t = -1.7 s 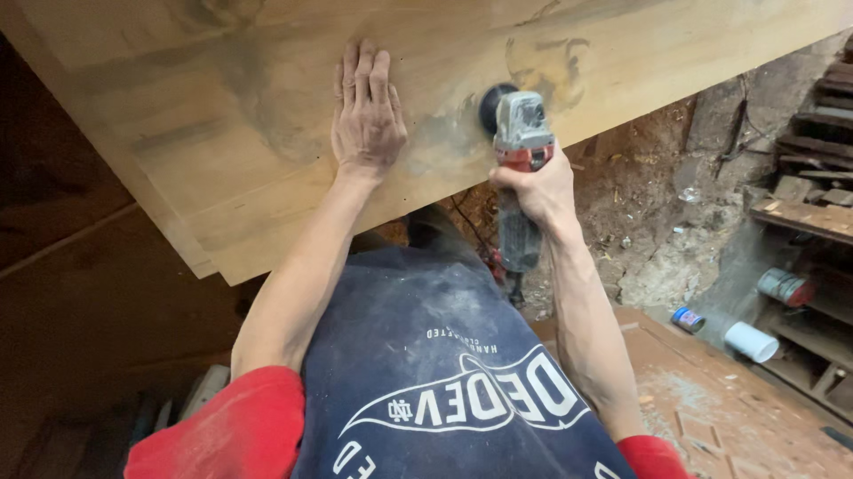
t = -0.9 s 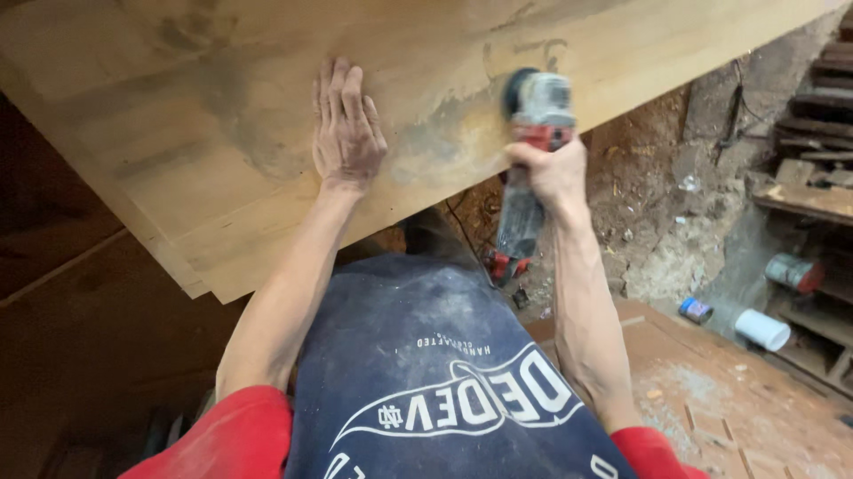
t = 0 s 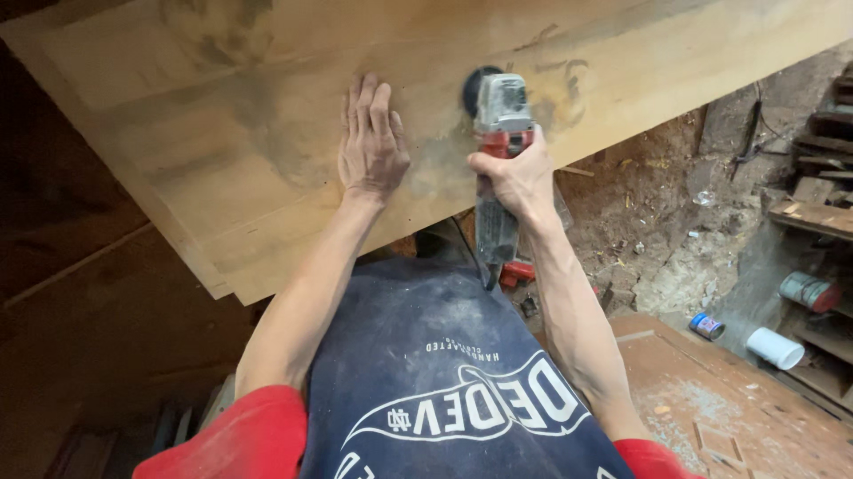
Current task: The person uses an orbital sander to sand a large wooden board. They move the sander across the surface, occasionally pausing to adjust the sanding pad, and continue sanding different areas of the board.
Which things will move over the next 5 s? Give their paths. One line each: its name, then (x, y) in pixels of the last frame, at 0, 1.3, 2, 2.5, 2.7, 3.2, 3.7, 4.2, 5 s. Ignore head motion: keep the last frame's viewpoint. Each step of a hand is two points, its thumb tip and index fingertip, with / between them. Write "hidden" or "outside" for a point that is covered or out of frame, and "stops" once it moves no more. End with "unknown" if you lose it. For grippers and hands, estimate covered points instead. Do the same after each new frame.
grey and red angle grinder sander: (503, 153) (511, 174) (353, 185) (326, 159) (306, 140) (453, 72) (513, 191) (620, 115) (422, 125)
left hand: (393, 114)/(383, 84) (390, 116)/(382, 87) (257, 232)/(222, 221) (285, 229)/(236, 219) (301, 229)/(242, 213) (311, 234)/(244, 222) (402, 217)/(359, 186) (390, 203)/(338, 171) (360, 199)/(310, 193)
right hand: (475, 157)/(503, 136) (489, 188)/(516, 158) (330, 210)/(342, 161) (305, 185)/(307, 140) (279, 164)/(284, 123) (424, 77)/(438, 53) (503, 218)/(516, 184) (602, 118)/(620, 91) (396, 143)/(421, 91)

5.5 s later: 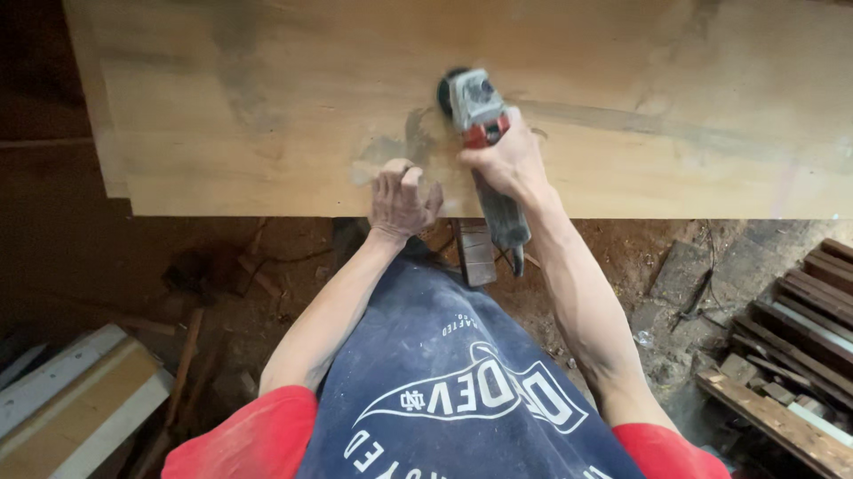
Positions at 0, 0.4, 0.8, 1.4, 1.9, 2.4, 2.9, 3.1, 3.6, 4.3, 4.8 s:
grey and red angle grinder sander: (488, 144) (470, 128) (465, 139) (447, 158) (344, 229) (472, 235) (524, 219) (641, 186) (698, 131) (802, 112) (752, 98)
left hand: (436, 182)/(418, 167) (425, 183)/(418, 181) (426, 182)/(419, 176) (397, 189)/(381, 189) (345, 235)/(346, 209) (498, 252)/(507, 231) (523, 229)/(529, 204) (579, 219)/(574, 185) (606, 198)/(599, 147) (613, 193)/(601, 138) (610, 189)/(597, 132)
right hand: (463, 156)/(491, 124) (438, 155)/(460, 125) (434, 153)/(464, 118) (416, 172)/(444, 137) (365, 233)/(364, 209) (470, 237)/(474, 213) (503, 216)/(524, 200) (624, 194)/(634, 172) (686, 133)/(695, 115) (781, 105)/(792, 92) (722, 91)/(737, 72)

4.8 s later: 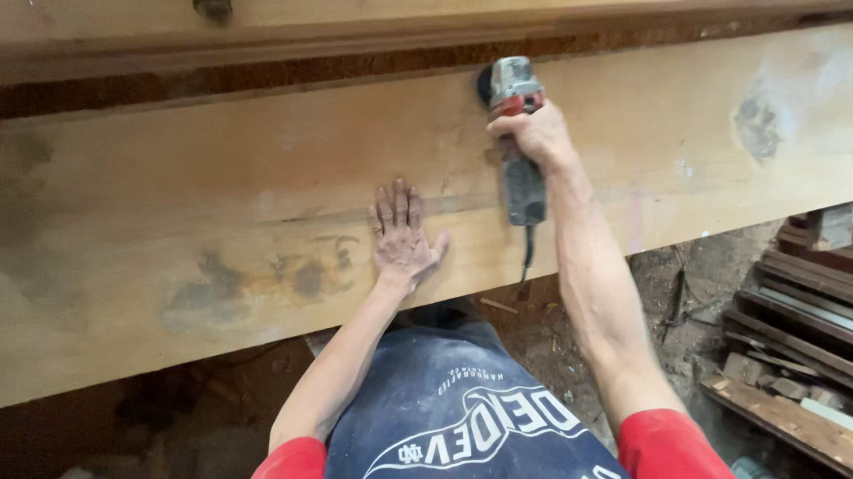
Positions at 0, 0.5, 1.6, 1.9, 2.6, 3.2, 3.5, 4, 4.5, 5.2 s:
grey and red angle grinder sander: (518, 126) (499, 129) (552, 117) (509, 123) (527, 223) (551, 265) (675, 270) (635, 307) (708, 272) (642, 224)
left hand: (446, 235)/(409, 187) (450, 240)/(415, 189) (451, 236)/(418, 184) (449, 237)/(416, 187) (433, 234)/(392, 191) (430, 252)/(397, 216) (452, 258)/(416, 215) (528, 266)/(503, 224) (553, 255)/(526, 208) (558, 254)/(529, 210)
right hand: (486, 127)/(498, 106) (476, 126)/(490, 112) (526, 107)/(536, 103) (489, 118)/(497, 109) (502, 231)/(522, 205) (534, 266)/(556, 242) (660, 260)/(663, 251) (630, 309)/(637, 295) (696, 269)/(698, 264) (634, 227)/(637, 206)

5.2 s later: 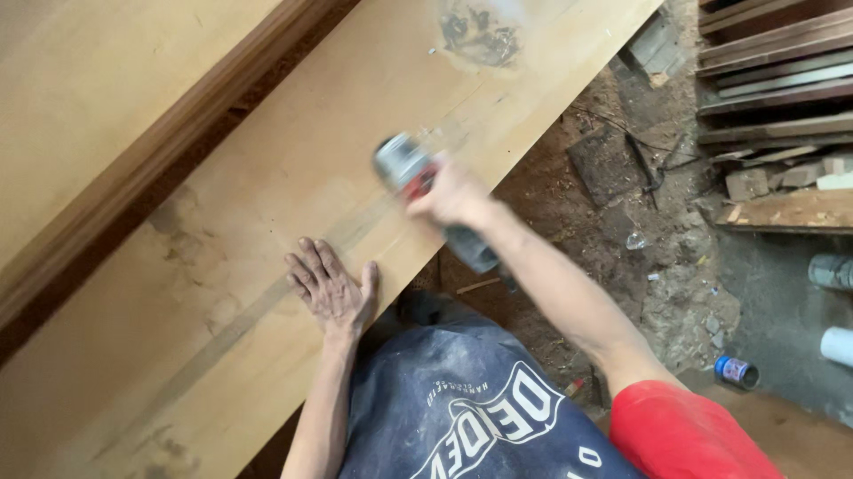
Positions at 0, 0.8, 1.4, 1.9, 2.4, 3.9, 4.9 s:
grey and red angle grinder sander: (429, 194) (486, 89) (317, 152) (206, 212) (317, 100) (470, 137) (398, 183)
left hand: (371, 266)/(314, 242) (344, 230)/(274, 207) (289, 223)/(220, 233) (263, 237)/(212, 250) (273, 231)/(214, 243) (337, 183)/(277, 170) (317, 190)/(278, 176)
right hand: (411, 211)/(422, 170) (454, 107)/(467, 74) (302, 180)/(305, 134) (196, 242)/(198, 179) (295, 128)/(301, 98) (448, 158)/(473, 101) (382, 207)/(390, 153)

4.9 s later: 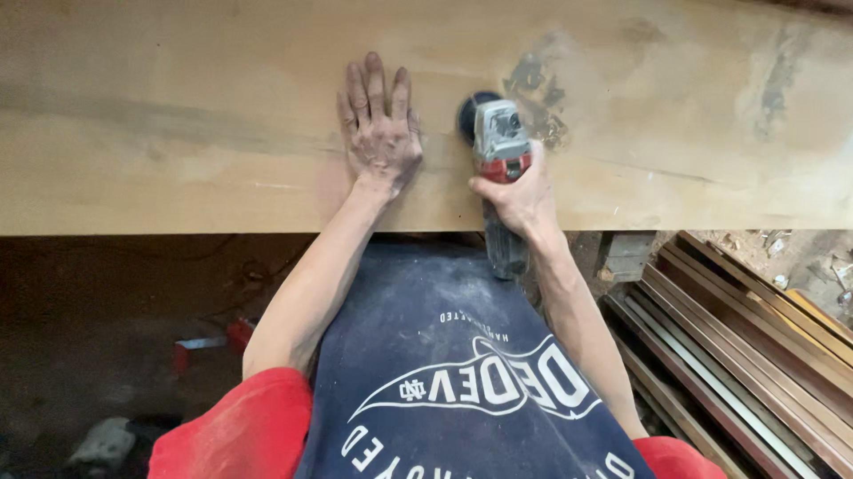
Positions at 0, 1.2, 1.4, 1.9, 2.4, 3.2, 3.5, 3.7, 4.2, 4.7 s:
grey and red angle grinder sander: (504, 173) (431, 152) (429, 137) (438, 143) (576, 192) (629, 199) (525, 176) (557, 177) (637, 196) (568, 138)
left hand: (415, 109)/(400, 65) (332, 96)/(317, 63) (327, 94)/(308, 60) (336, 97)/(311, 64) (431, 132)/(393, 61) (426, 131)/(399, 58) (439, 130)/(418, 66) (447, 132)/(436, 79) (439, 137)/(428, 82) (441, 128)/(430, 70)
right hand: (477, 179)/(516, 144) (405, 160)/(438, 114) (401, 146)/(435, 104) (411, 162)/(444, 118) (546, 194)/(575, 177) (604, 185)/(614, 181) (506, 180)/(544, 155) (537, 176)/(575, 160) (614, 185)/(628, 176) (541, 127)/(560, 117)

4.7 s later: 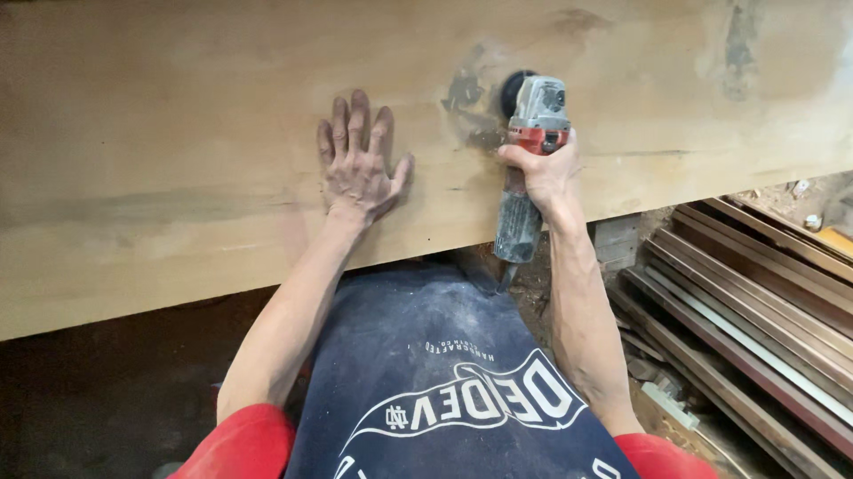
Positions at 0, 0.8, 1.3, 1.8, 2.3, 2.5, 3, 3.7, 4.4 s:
grey and red angle grinder sander: (533, 152) (514, 139) (516, 137) (502, 134) (503, 157) (506, 145) (520, 134) (573, 210) (535, 202)
right hand: (503, 147)/(522, 131) (493, 133)/(525, 104) (486, 146)/(519, 119) (470, 150)/(500, 114) (472, 168)/(509, 131) (477, 154)/(512, 124) (489, 148)/(520, 118) (544, 204)/(567, 185) (508, 208)/(546, 181)

